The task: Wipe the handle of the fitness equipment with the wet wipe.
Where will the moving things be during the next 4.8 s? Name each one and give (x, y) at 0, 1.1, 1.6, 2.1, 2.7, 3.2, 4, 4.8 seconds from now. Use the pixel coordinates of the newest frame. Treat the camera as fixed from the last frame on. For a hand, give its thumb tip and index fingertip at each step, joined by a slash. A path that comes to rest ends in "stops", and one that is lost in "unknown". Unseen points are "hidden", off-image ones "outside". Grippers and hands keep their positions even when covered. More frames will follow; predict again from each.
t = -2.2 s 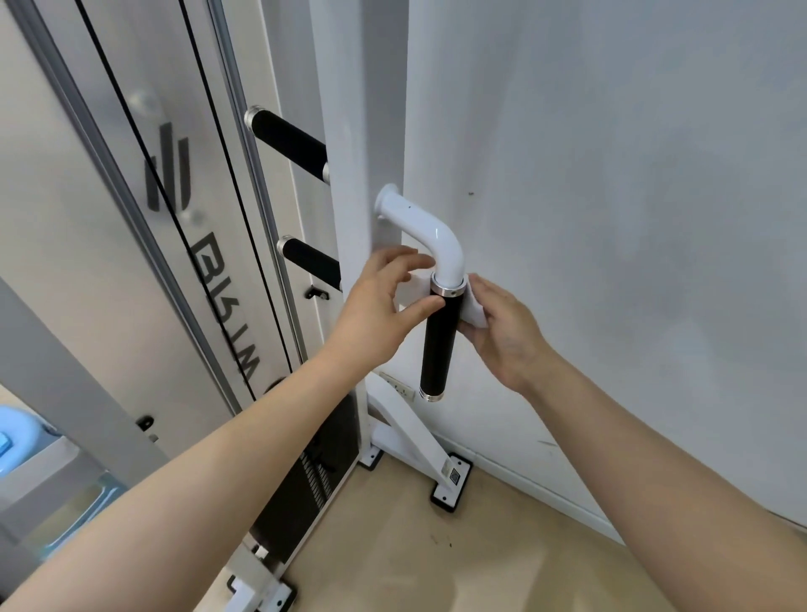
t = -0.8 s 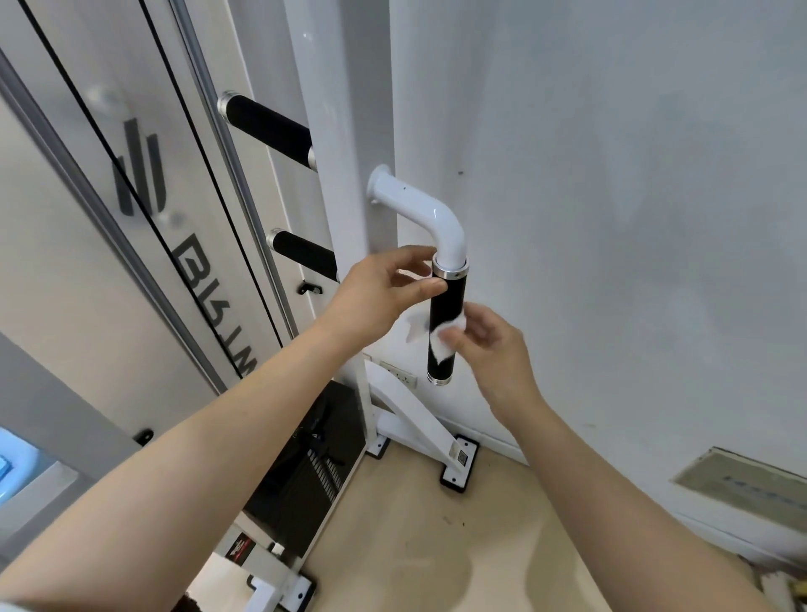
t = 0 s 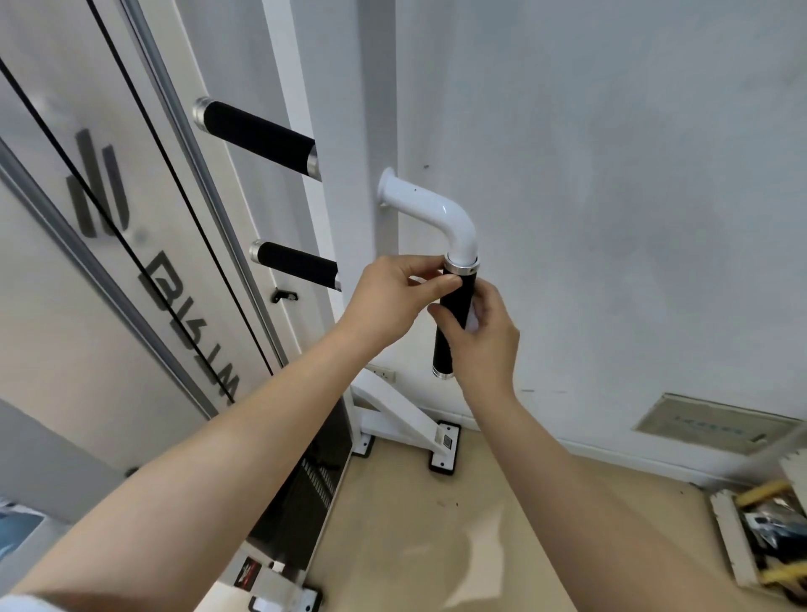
white wet wipe: (472, 319) (284, 290) (315, 257) (269, 301) (267, 254) (251, 239) (286, 243) (316, 263)
left hand: (455, 276)/(463, 260) (221, 261)/(227, 251) (253, 251)/(263, 245) (234, 272)/(246, 256) (235, 265)/(254, 253) (243, 294)/(251, 245) (244, 284)/(258, 236) (241, 288)/(251, 241)
right hand: (432, 308)/(452, 285) (318, 315)/(298, 271) (348, 310)/(320, 283) (289, 352)/(277, 332) (285, 289)/(288, 263) (274, 294)/(275, 261) (313, 297)/(304, 263) (337, 311)/(343, 287)

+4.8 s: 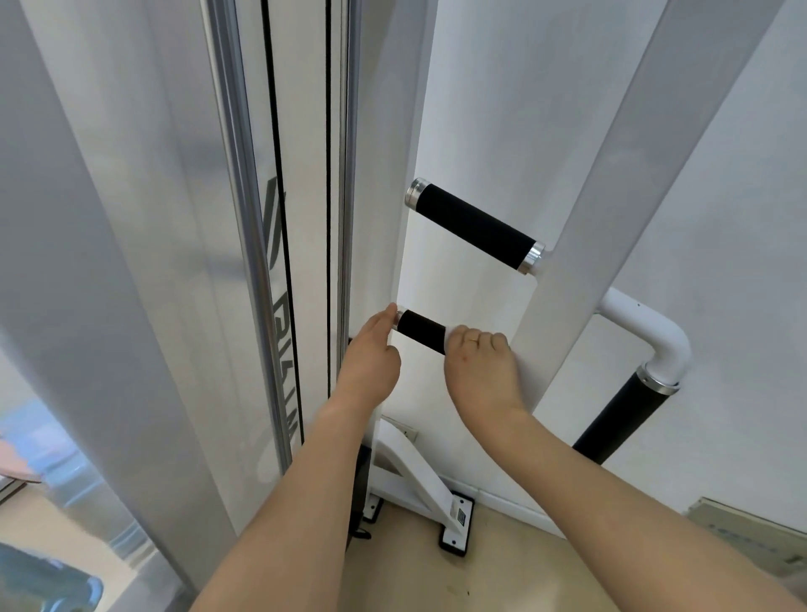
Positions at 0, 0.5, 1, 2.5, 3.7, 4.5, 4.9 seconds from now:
white wet wipe: (451, 331) (473, 184) hidden (463, 195) (430, 231) (457, 246) (457, 311)
left hand: (381, 346)/(392, 300) (395, 282)/(389, 230) (403, 196)/(416, 168) (414, 234)/(418, 180) (408, 228)/(423, 180) (411, 237)/(420, 176) (397, 307)/(393, 280)
right hand: (471, 382)/(474, 358) (517, 205)/(495, 152) (422, 226)/(428, 169) (472, 238)/(473, 214) (437, 242)/(429, 220) (474, 247)/(485, 232) (471, 337)/(457, 304)

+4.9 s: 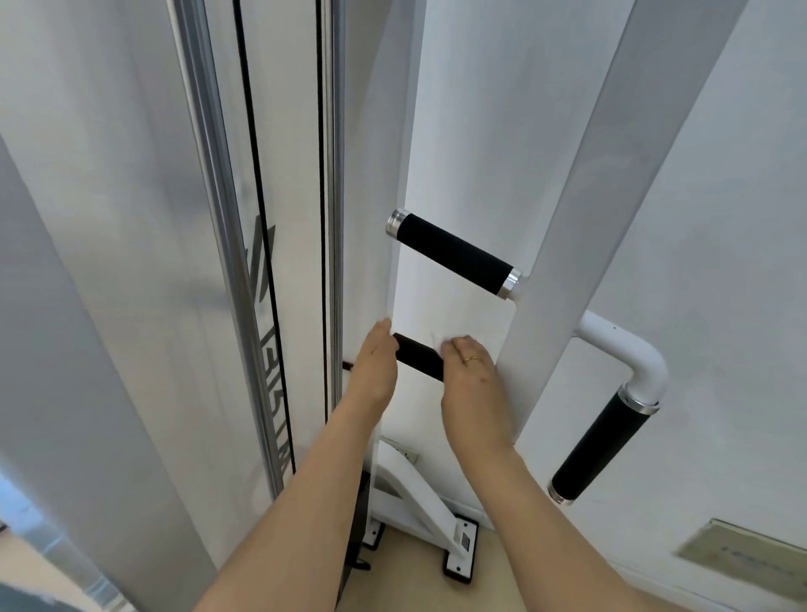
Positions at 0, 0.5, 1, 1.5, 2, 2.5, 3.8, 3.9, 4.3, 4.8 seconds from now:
white wet wipe: (448, 341) (435, 343) (409, 360) (406, 377) (450, 387) (435, 220) (444, 284) (457, 307) (507, 465) hidden
left hand: (387, 337)/(384, 309) (388, 343)/(405, 327) (387, 342)/(393, 331) (379, 359)/(396, 332) (381, 360)/(401, 325) (385, 237)/(396, 220) (389, 224)/(407, 222) (390, 225)/(404, 225) (501, 438)/(502, 432) unknown
right hand: (462, 367)/(447, 333) (448, 377)/(446, 330) (440, 398)/(411, 369) (404, 374)/(419, 349) (455, 380)/(463, 362) (475, 264)/(462, 216) (452, 285)/(467, 262) (467, 306)/(477, 280) (522, 453)/(524, 430) unknown

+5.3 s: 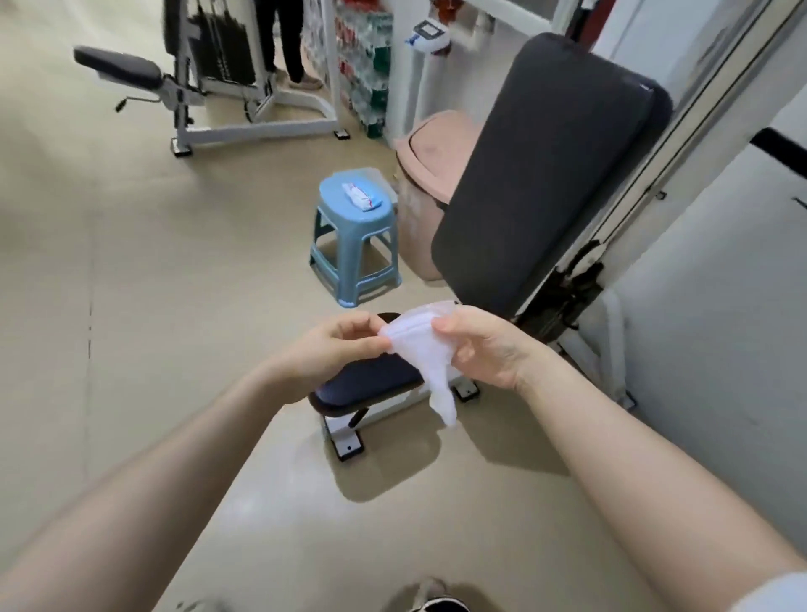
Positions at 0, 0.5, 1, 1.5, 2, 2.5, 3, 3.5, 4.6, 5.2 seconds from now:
white wet wipe: (426, 350) (77, 302) (41, 134) (37, 25) outside outside outside outside outside outside
left hand: (395, 348)/(391, 350) (12, 243)/(74, 263) (31, 105)/(32, 111) (19, 24)/(25, 13) outside outside outside outside outside outside
right hand: (425, 326)/(394, 330) (79, 271)/(95, 274) (52, 129)/(53, 140) (61, 38)/(25, 17) outside outside outside outside outside outside

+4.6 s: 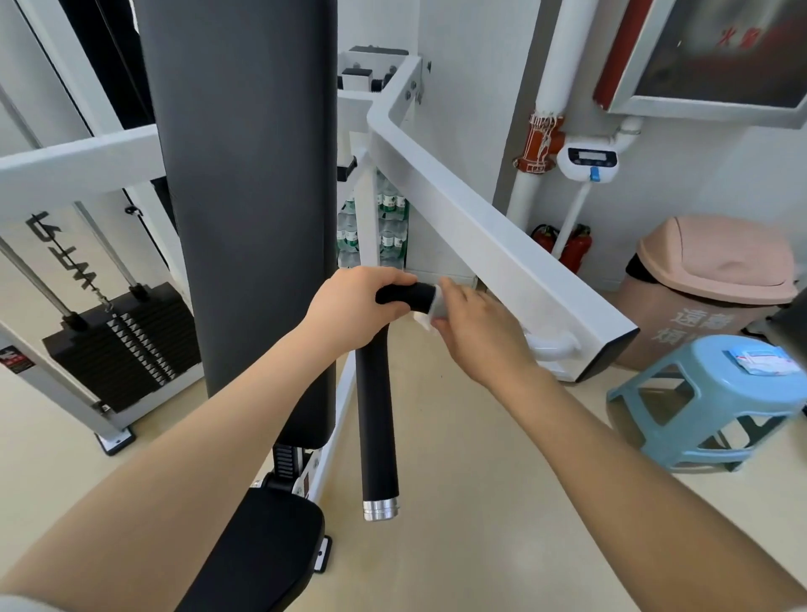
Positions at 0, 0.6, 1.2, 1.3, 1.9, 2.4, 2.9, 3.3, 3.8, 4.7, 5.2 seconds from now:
white wet wipe: (432, 307) (408, 314) (379, 324) (378, 327) (375, 317) (371, 389) (367, 394) (378, 368) (385, 433) (356, 324) (463, 314)
left hand: (404, 299)/(416, 270) (347, 261)/(355, 251) (365, 330)/(368, 329) (363, 343)/(365, 339) (327, 338)/(344, 334) (364, 374)/(357, 373) (360, 354)/(350, 360) (349, 346)/(354, 345) (347, 380)/(353, 378) (315, 318)/(330, 311) (371, 314)/(373, 286)
right hand: (433, 315)/(441, 278) (379, 324)/(347, 300) (407, 344)/(391, 332) (383, 326)/(385, 337) (360, 313)/(397, 329) (359, 389)/(384, 406) (385, 359)/(404, 353) (359, 358)/(397, 366) (365, 453)/(404, 429) (373, 325)/(360, 303) (468, 325)/(469, 291)

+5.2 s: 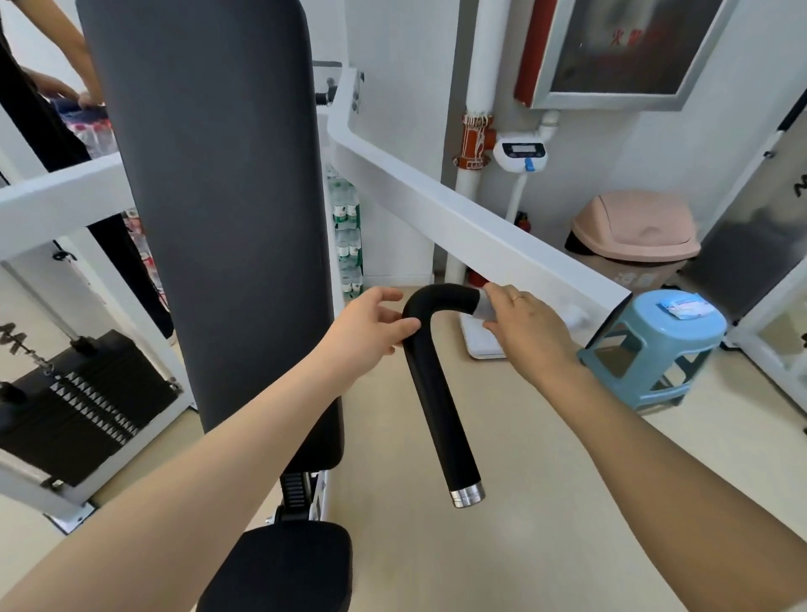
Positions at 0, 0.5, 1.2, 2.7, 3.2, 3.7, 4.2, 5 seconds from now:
white wet wipe: (485, 305) (484, 305) (419, 366) (417, 386) (403, 307) (460, 299) (415, 335) (389, 573)
left hand: (416, 319)/(406, 292) (405, 318)/(416, 311) (367, 316)/(389, 316) (351, 343)/(384, 349) (374, 326)/(385, 318) (415, 342)/(409, 307) (414, 362)/(417, 338) (331, 514)/(355, 484)
right hand: (492, 315)/(487, 284) (470, 309)/(463, 284) (405, 355)/(389, 326) (427, 440)/(436, 436) (409, 311)/(401, 290) (474, 295)/(464, 276) (424, 361)/(406, 329) (353, 534)/(332, 532)

